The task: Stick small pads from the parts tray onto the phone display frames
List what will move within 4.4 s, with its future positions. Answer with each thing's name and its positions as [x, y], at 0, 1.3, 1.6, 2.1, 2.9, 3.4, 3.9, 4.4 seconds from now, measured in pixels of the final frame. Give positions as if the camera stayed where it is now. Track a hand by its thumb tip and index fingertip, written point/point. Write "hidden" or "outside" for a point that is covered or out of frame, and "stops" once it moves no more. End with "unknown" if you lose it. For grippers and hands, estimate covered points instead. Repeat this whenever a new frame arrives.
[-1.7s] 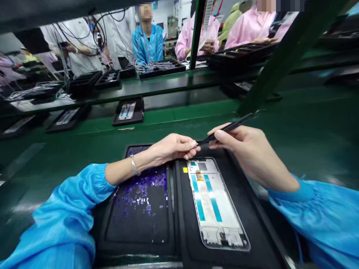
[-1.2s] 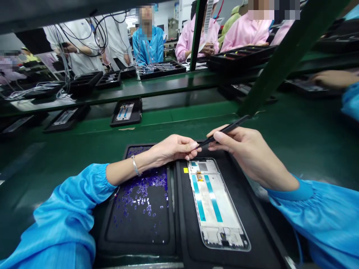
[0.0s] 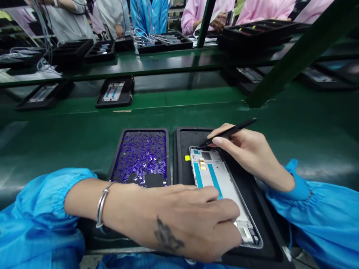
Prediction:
black tweezers: [229, 132] [228, 132] [227, 130] [228, 130] [301, 98] [296, 98] [254, 128] [267, 128]
black tray with phone display frame: [223, 193] [223, 193] [223, 193] [220, 192] [218, 170] [178, 88] [160, 84] [160, 84]
black tray with phone display frame: [248, 77] [248, 77] [248, 77] [248, 77] [248, 77] [248, 77] [248, 77] [255, 74]
left hand: [224, 233]/[209, 234] [224, 233]/[209, 237] [225, 234]/[208, 237] [217, 233]/[205, 230] [195, 213]/[189, 205] [172, 105]/[172, 100] [220, 94]/[223, 86] [223, 100]/[224, 92]
right hand: [213, 137]/[209, 138] [213, 135]/[209, 136] [212, 134]/[209, 135] [214, 134]/[210, 134] [283, 96]/[270, 98] [280, 96]/[266, 100] [233, 131]/[226, 129] [246, 129]/[234, 127]

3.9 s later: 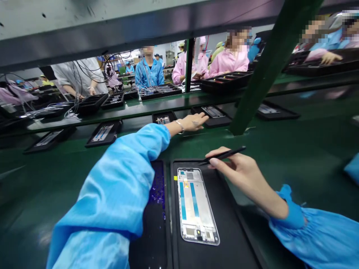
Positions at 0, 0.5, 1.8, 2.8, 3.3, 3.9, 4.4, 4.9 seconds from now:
black tweezers: [223, 155] [230, 155] hidden hidden [234, 136] [231, 145] [214, 149] [214, 149]
black tray with phone display frame: [214, 114] [212, 118] [210, 199] stops

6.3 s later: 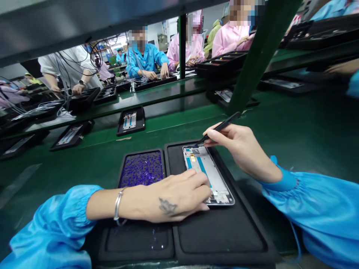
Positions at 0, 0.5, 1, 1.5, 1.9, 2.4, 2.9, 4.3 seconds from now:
black tweezers: [219, 128] [199, 141] [199, 146] [198, 141] [198, 139] [198, 139] [198, 139] [203, 136]
black tray with phone display frame: [212, 187] [212, 187] [212, 187] [212, 187] [212, 187] [212, 187] [212, 187] [206, 194]
left hand: [210, 211]/[201, 205] [198, 225]/[185, 225] [199, 224]/[190, 222] [204, 225]/[196, 227] [202, 222]/[195, 228] [201, 223]/[195, 229] [202, 225]/[194, 229] [201, 228]/[194, 229]
right hand: [205, 131]/[206, 135] [189, 146]/[189, 147] [190, 151]/[187, 150] [189, 146]/[189, 147] [187, 144]/[189, 146] [187, 144]/[189, 146] [187, 144]/[189, 145] [193, 138]/[194, 139]

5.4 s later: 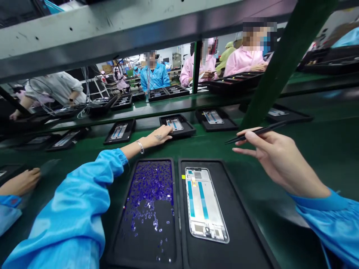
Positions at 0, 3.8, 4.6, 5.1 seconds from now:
black tweezers: [257, 132] [222, 138] [230, 147] [228, 148]
black tray with phone display frame: [177, 126] [146, 129] stops
left hand: [173, 139]/[173, 135] [157, 192]/[157, 194] [204, 157]/[201, 165] [204, 158]/[200, 166]
right hand: [243, 132]/[239, 134] [215, 135]/[216, 135] [215, 150]/[212, 149] [213, 151]/[212, 151]

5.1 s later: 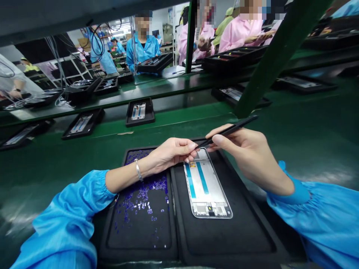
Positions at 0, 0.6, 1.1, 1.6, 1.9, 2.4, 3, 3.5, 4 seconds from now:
black tweezers: [228, 131] [224, 129] [223, 129] [222, 129] [221, 131] [224, 129] [217, 131] [205, 140] [205, 142]
left hand: [201, 144]/[196, 152] [201, 148]/[199, 153] [202, 147]/[198, 153] [201, 148]/[197, 154] [202, 149]/[197, 155] [200, 146]/[195, 153] [206, 223]/[197, 217] [203, 227]/[195, 218] [205, 229]/[194, 219]
right hand: [211, 135]/[208, 136] [213, 130]/[210, 133] [211, 132]/[208, 134] [210, 134]/[208, 136] [211, 134]/[208, 136] [212, 132]/[211, 136] [205, 134]/[205, 137] [194, 145]/[195, 146] [195, 147]/[193, 148]

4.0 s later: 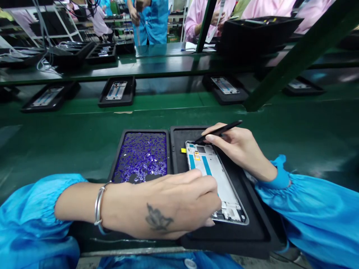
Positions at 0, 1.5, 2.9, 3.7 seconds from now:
black tweezers: [219, 132] [216, 127] [298, 98] [295, 101]
black tray with phone display frame: [220, 184] [220, 184] [184, 114] [154, 86]
black tray with phone display frame: [225, 87] [225, 87] [225, 87] [216, 87]
left hand: [214, 225]/[199, 212] [212, 224]/[199, 213] [175, 136]/[172, 132] [200, 103]/[203, 95]
right hand: [206, 136]/[202, 137] [204, 129]/[202, 131] [276, 99]/[265, 101] [273, 101]/[265, 102]

